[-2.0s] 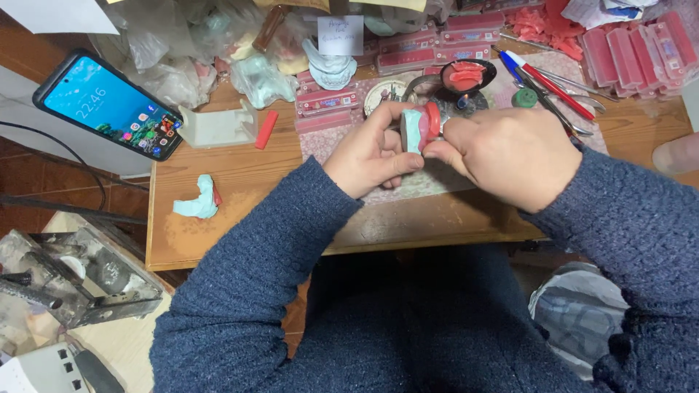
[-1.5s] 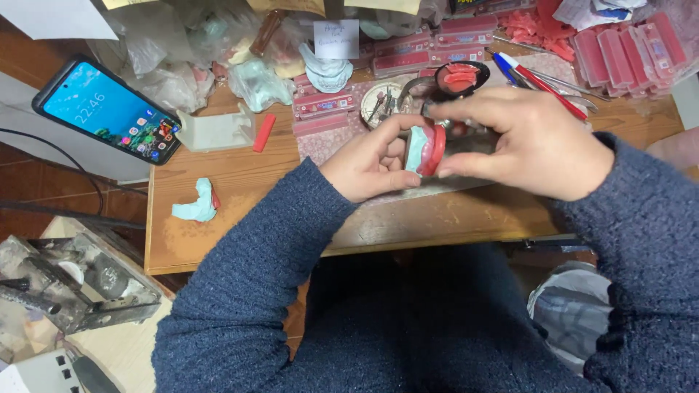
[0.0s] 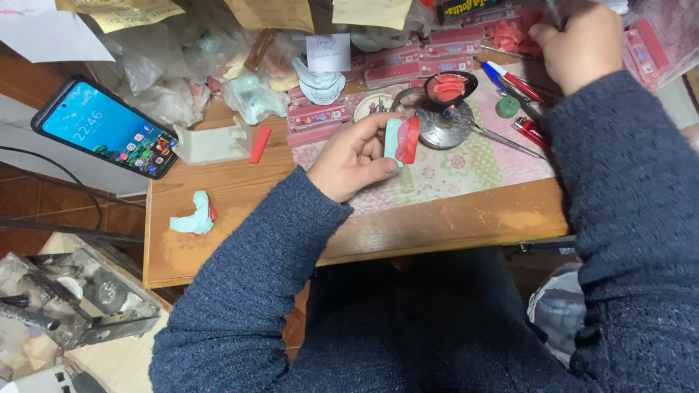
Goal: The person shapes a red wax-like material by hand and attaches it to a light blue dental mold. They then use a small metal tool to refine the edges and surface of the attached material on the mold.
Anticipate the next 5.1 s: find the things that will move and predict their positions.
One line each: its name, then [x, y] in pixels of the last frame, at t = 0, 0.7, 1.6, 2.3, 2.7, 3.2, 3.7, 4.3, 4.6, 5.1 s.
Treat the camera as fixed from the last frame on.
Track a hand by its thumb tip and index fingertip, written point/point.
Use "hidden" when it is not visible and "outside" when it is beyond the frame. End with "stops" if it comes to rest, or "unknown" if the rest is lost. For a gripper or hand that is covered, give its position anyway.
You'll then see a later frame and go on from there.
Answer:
light blue dental mold with red wax rim: [401, 140] [407, 146] [408, 147] [407, 146] [406, 145] [403, 141] [405, 139] [384, 124] stops
small metal wax knife: [554, 14] [430, 131] [431, 135] [430, 142] [428, 148] [425, 149] hidden hidden hidden hidden
left hand: [395, 166]/[402, 117] [410, 179]/[400, 122] [415, 181]/[400, 127] [414, 181]/[398, 127] [413, 179]/[398, 128] [410, 171]/[398, 126] [409, 167]/[397, 125] [397, 152]/[378, 110] [396, 152]/[377, 110] [394, 155]/[374, 102]
right hand: [537, 36]/[552, 18] [418, 182]/[456, 150] [423, 178]/[455, 148] [425, 173]/[454, 153] [421, 172]/[451, 156] [419, 168]/[448, 160] [418, 163]/[445, 164] [486, 85]/[516, 87] [472, 79]/[501, 71] [512, 71]/[543, 67]

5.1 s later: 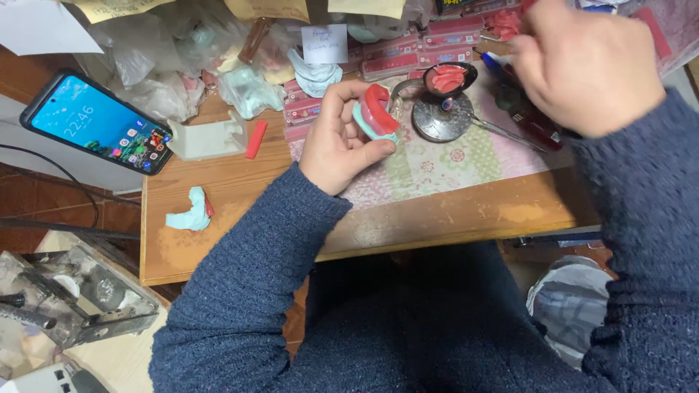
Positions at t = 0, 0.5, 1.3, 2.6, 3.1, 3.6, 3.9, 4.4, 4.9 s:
light blue dental mold with red wax rim: [376, 114] [381, 126] [393, 133] [398, 144] [388, 157] [384, 148] [389, 153] stops
small metal wax knife: hidden [473, 159] [491, 159] [450, 138] [455, 152] [423, 154] [418, 151] stops
left hand: [391, 147]/[371, 92] [400, 164]/[386, 90] [402, 169]/[395, 90] [403, 180]/[409, 102] [396, 192]/[406, 126] [395, 172]/[395, 120] [401, 176]/[404, 124] [404, 168]/[400, 126] [399, 163]/[399, 125]
right hand: [514, 58]/[547, 54] [487, 164]/[481, 157] [516, 146]/[521, 147] [424, 163]/[432, 150] [441, 162]/[450, 141] [443, 169]/[434, 155] [444, 169]/[428, 152] [442, 167]/[427, 153] [437, 167]/[425, 154]

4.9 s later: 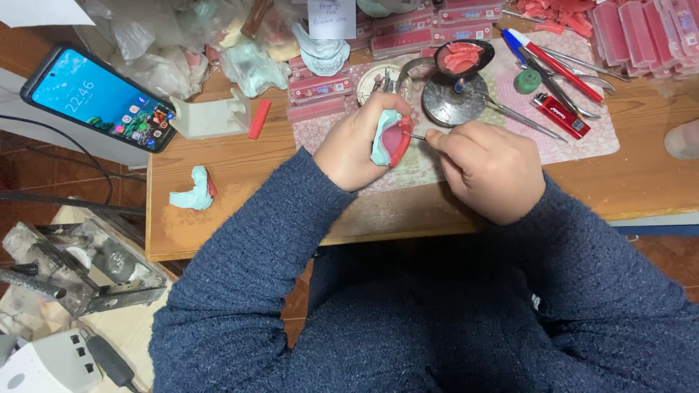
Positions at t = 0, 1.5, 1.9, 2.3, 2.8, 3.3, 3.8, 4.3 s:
light blue dental mold with red wax rim: [391, 139] [392, 134] [394, 137] [396, 142] [397, 144] [396, 144] [390, 135] [376, 114]
small metal wax knife: [419, 138] [421, 132] [423, 128] [416, 138] [412, 143] [409, 151] hidden hidden
small red wax trimming: hidden hidden hidden hidden hidden hidden [401, 142] [461, 145]
left hand: [403, 148]/[402, 107] [403, 130]/[400, 104] [405, 142]/[401, 107] [404, 141]/[405, 111] [402, 139]/[406, 111] [402, 139]/[408, 112] [395, 126]/[400, 100] [403, 149]/[383, 72]
right hand: [442, 153]/[429, 139] [425, 144]/[439, 139] [399, 170]/[444, 143] [399, 169]/[436, 148] [402, 164]/[429, 160] [402, 162]/[426, 170] [406, 161]/[431, 175] [462, 165]/[500, 171]

